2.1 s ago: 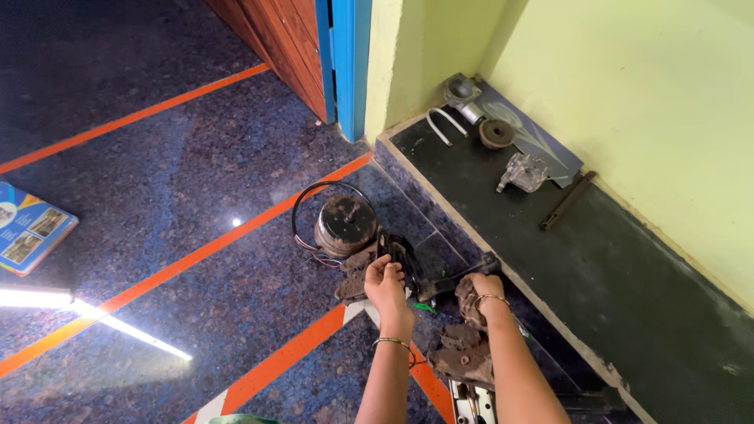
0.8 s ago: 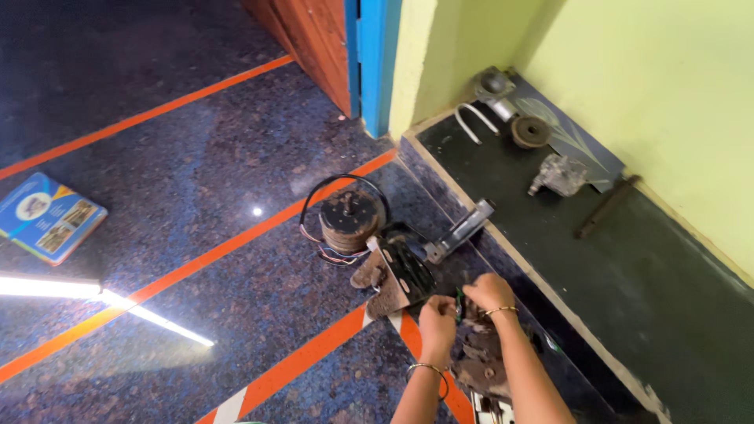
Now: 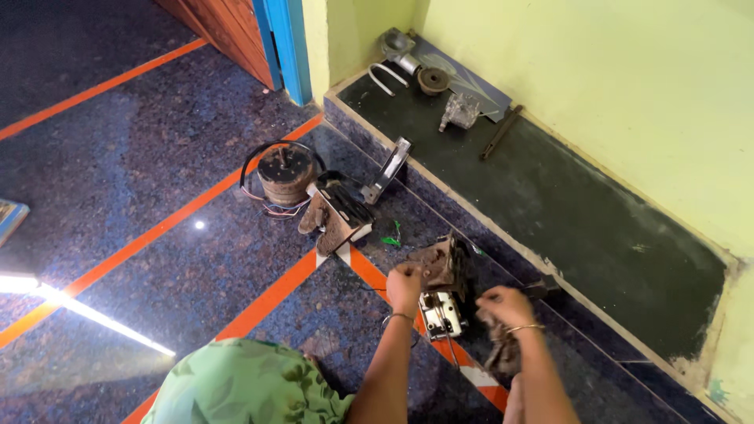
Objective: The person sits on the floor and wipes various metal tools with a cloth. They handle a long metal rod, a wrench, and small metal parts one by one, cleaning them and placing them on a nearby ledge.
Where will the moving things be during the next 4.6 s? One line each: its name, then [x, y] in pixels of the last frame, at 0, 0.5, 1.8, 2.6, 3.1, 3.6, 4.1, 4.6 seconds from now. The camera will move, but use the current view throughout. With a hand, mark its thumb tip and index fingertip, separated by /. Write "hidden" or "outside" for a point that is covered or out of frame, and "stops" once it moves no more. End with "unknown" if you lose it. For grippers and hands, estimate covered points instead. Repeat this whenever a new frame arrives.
brown striped cloth: [501, 345] [462, 334] [458, 375] [488, 333] [499, 313] [482, 308] [463, 303] [440, 298]
silver rectangular latch box: [439, 314] [434, 312] [434, 301] [451, 293] stops
rusty bracket mechanism: [436, 265] [436, 262] [408, 216] stops
left hand: [418, 266]/[414, 269] [414, 299]/[413, 292] [439, 326]/[439, 323] [396, 284]/[395, 284] [398, 264]/[400, 265] [402, 264]/[401, 266] [412, 260]/[413, 261] [379, 254]/[391, 266]
right hand: [478, 301]/[485, 297] [444, 289]/[452, 284] [449, 329]/[452, 327] [476, 320]/[485, 312] [462, 297]/[465, 304] [458, 302]/[461, 299] [451, 271]/[450, 275] [443, 259]/[440, 263]

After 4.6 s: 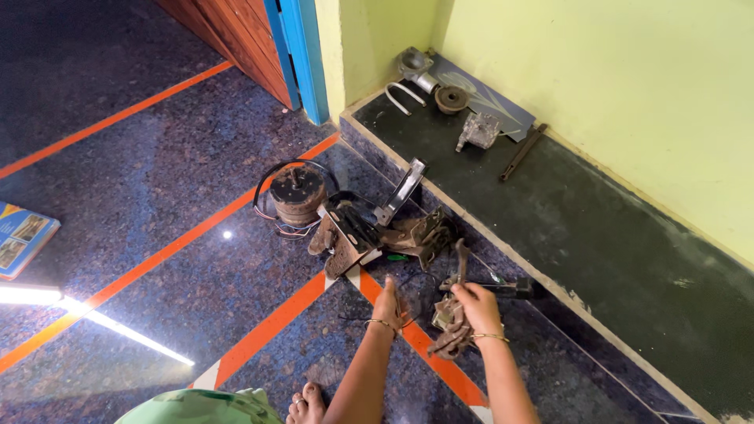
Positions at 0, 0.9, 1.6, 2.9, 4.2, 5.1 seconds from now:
brown striped cloth: [450, 329] [450, 302] [483, 244] [510, 293] [485, 287] [548, 291]
rusty wrench: [462, 266] [466, 239] hidden [462, 240] [460, 236] [513, 248]
left hand: [388, 275]/[401, 288] [454, 237]/[459, 242] [483, 245]/[487, 229] [492, 256]/[496, 252] [491, 244]/[497, 240] [496, 259]/[504, 238]
right hand: [455, 285]/[452, 289] [459, 262]/[459, 263] [493, 259]/[498, 238] [568, 265]/[559, 254] [505, 264]/[503, 229] [550, 268]/[561, 243]

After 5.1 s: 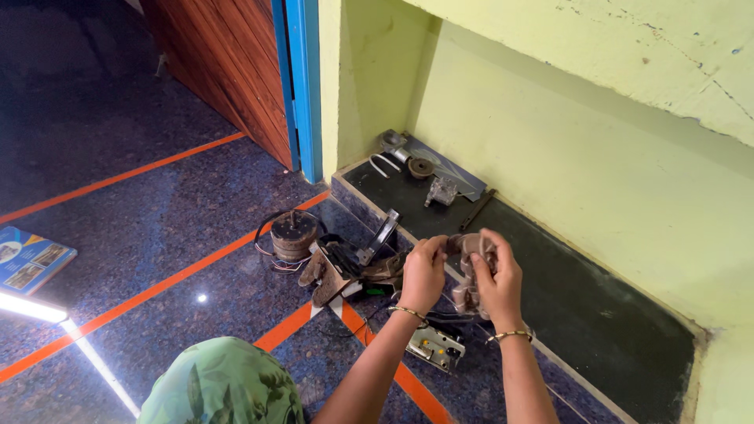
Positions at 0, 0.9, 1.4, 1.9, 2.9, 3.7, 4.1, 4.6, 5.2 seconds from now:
brown striped cloth: [474, 271] [480, 283] [514, 267] [492, 264] [461, 261] [459, 285] [484, 274] [451, 292] [431, 299]
rusty wrench: [451, 245] [464, 245] [472, 245] [480, 248] [461, 226] [461, 238] [478, 247] [459, 242] [448, 241]
left hand: [441, 253]/[446, 239] [461, 277]/[467, 266] [461, 265]/[464, 255] [468, 266]/[472, 257] [453, 256]/[459, 244] [449, 263]/[455, 245] [461, 273]/[473, 254] [444, 269]/[456, 247] [426, 263]/[442, 245]
right hand: [473, 255]/[479, 238] [500, 249]/[501, 245] [524, 238]/[533, 230] [490, 242]/[501, 232] [456, 253]/[473, 233] [472, 252]/[470, 237] [500, 250]/[500, 234] [465, 259]/[462, 249] [447, 271]/[444, 256]

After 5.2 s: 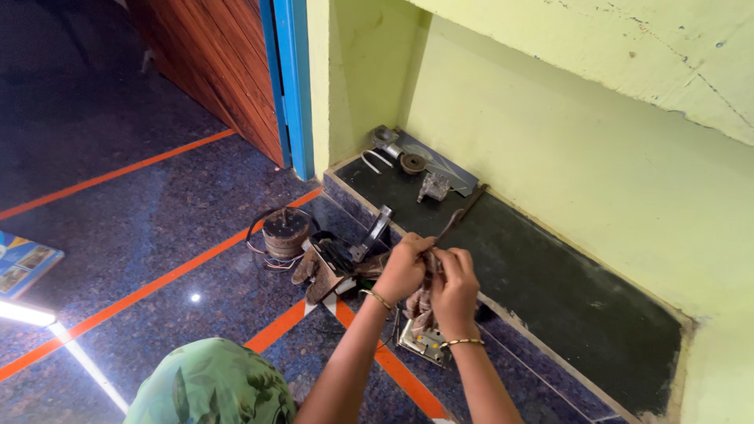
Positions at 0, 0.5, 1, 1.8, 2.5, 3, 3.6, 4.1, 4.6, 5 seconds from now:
brown striped cloth: [424, 294] [447, 287] [456, 275] [445, 274] [436, 282] [445, 270] [438, 265] [441, 273] [409, 293] [458, 275]
rusty wrench: [441, 236] [457, 243] [460, 239] [448, 230] [436, 231] [422, 224] [437, 225] [451, 228] [424, 231] [457, 248]
left hand: [418, 259]/[434, 240] [435, 266]/[452, 246] [448, 264]/[459, 251] [436, 255]/[449, 242] [425, 246]/[441, 238] [433, 243]/[432, 225] [419, 228]/[442, 234] [421, 234]/[451, 246] [403, 226]/[428, 238] [445, 285]/[461, 254]
right hand: [440, 266]/[436, 251] [466, 255]/[465, 243] [472, 250]/[473, 235] [456, 254]/[455, 241] [444, 254]/[440, 244] [441, 252]/[451, 236] [438, 251]/[439, 239] [449, 250]/[451, 239] [415, 269]/[417, 258] [467, 244]/[474, 234]

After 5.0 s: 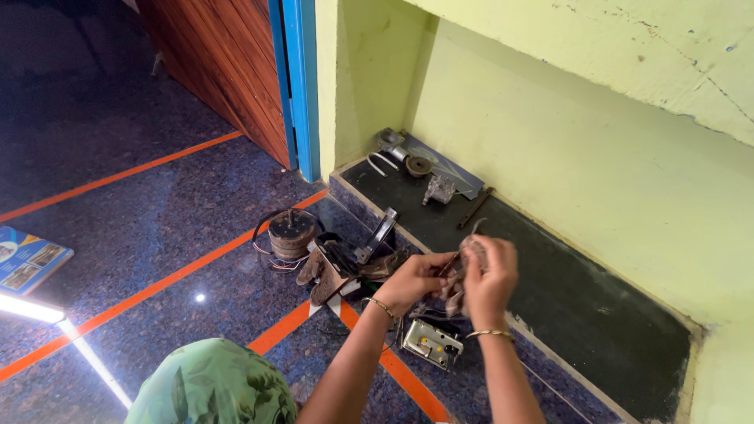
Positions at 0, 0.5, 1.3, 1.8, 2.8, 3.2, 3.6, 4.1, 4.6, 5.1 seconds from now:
brown striped cloth: [461, 277] [445, 285] [464, 281] [502, 269] [454, 284] [487, 281] [450, 287] [509, 272] [488, 291] [497, 276]
rusty wrench: [459, 250] [458, 236] [467, 252] [463, 250] [465, 237] [478, 252] [463, 240] [482, 263] [466, 262] [476, 258]
left hand: [447, 287]/[464, 256] [444, 281]/[461, 248] [446, 294]/[468, 263] [458, 272]/[457, 252] [447, 262]/[455, 243] [456, 274]/[467, 254] [442, 268]/[452, 247] [461, 286]/[473, 266] [446, 282]/[457, 266] [461, 277]/[472, 262]
right hand: [470, 246]/[476, 237] [454, 256]/[458, 247] [474, 250]/[483, 244] [514, 237]/[524, 232] [464, 252]/[470, 245] [498, 242]/[507, 236] [457, 252]/[462, 246] [521, 243]/[529, 233] [481, 261]/[487, 248] [499, 248]/[508, 246]

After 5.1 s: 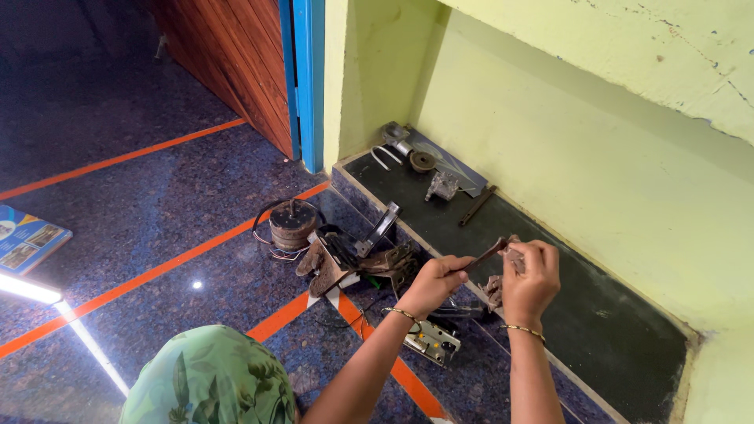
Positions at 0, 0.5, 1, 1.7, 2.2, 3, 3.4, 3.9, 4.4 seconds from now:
brown striped cloth: [502, 277] [506, 272] [456, 278] [451, 291] [446, 291] [443, 289] [463, 280] [417, 281] [426, 289]
rusty wrench: [481, 258] [484, 258] [472, 235] [465, 233] [460, 234] [461, 234] [468, 236] [431, 235] [437, 226]
left hand: [465, 277]/[477, 262] [470, 272]/[482, 258] [455, 260]/[463, 247] [449, 258]/[457, 245] [445, 260]/[452, 246] [436, 238]/[447, 249] [436, 236]/[462, 251] [401, 228]/[431, 241] [422, 240]/[438, 241]
right hand: [506, 249]/[515, 247] [532, 240]/[543, 240] [463, 251]/[469, 238] [460, 255]/[465, 243] [452, 258]/[458, 248] [449, 259]/[454, 250] [469, 247]/[478, 241] [419, 275]/[419, 263] [427, 259]/[430, 250]

